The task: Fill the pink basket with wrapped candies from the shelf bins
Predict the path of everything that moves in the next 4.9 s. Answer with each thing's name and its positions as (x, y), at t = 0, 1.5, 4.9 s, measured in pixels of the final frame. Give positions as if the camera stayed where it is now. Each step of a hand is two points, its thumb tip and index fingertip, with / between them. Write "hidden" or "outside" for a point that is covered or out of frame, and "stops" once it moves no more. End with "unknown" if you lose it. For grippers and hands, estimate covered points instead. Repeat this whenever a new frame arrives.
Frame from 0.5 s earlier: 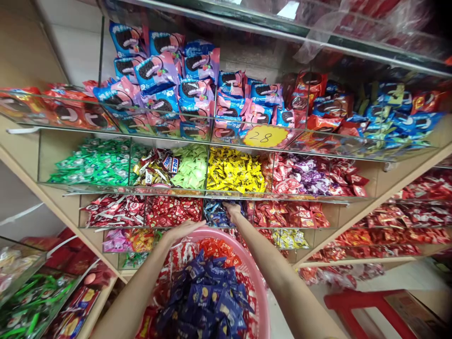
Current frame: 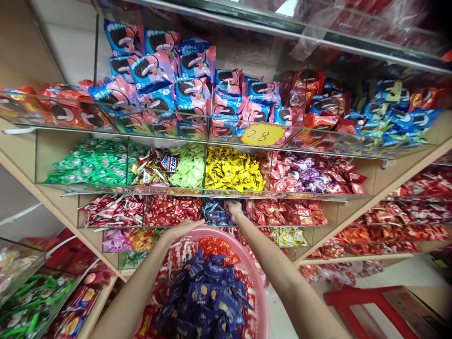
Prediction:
right hand: (224, 199)/(224, 200) (239, 288)/(235, 294) (236, 227)/(238, 237)

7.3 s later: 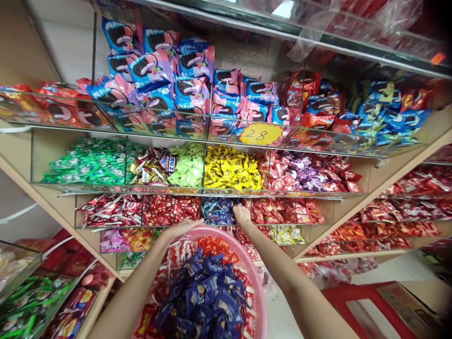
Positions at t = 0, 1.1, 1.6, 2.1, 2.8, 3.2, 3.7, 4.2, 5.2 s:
right hand: (233, 213)/(235, 210) (212, 246)/(213, 247) (207, 284)/(208, 284) (208, 287)/(211, 288) (206, 283)/(210, 272) (238, 214)/(237, 214) (232, 217)/(234, 213) (230, 220)/(236, 219) (226, 225)/(234, 222)

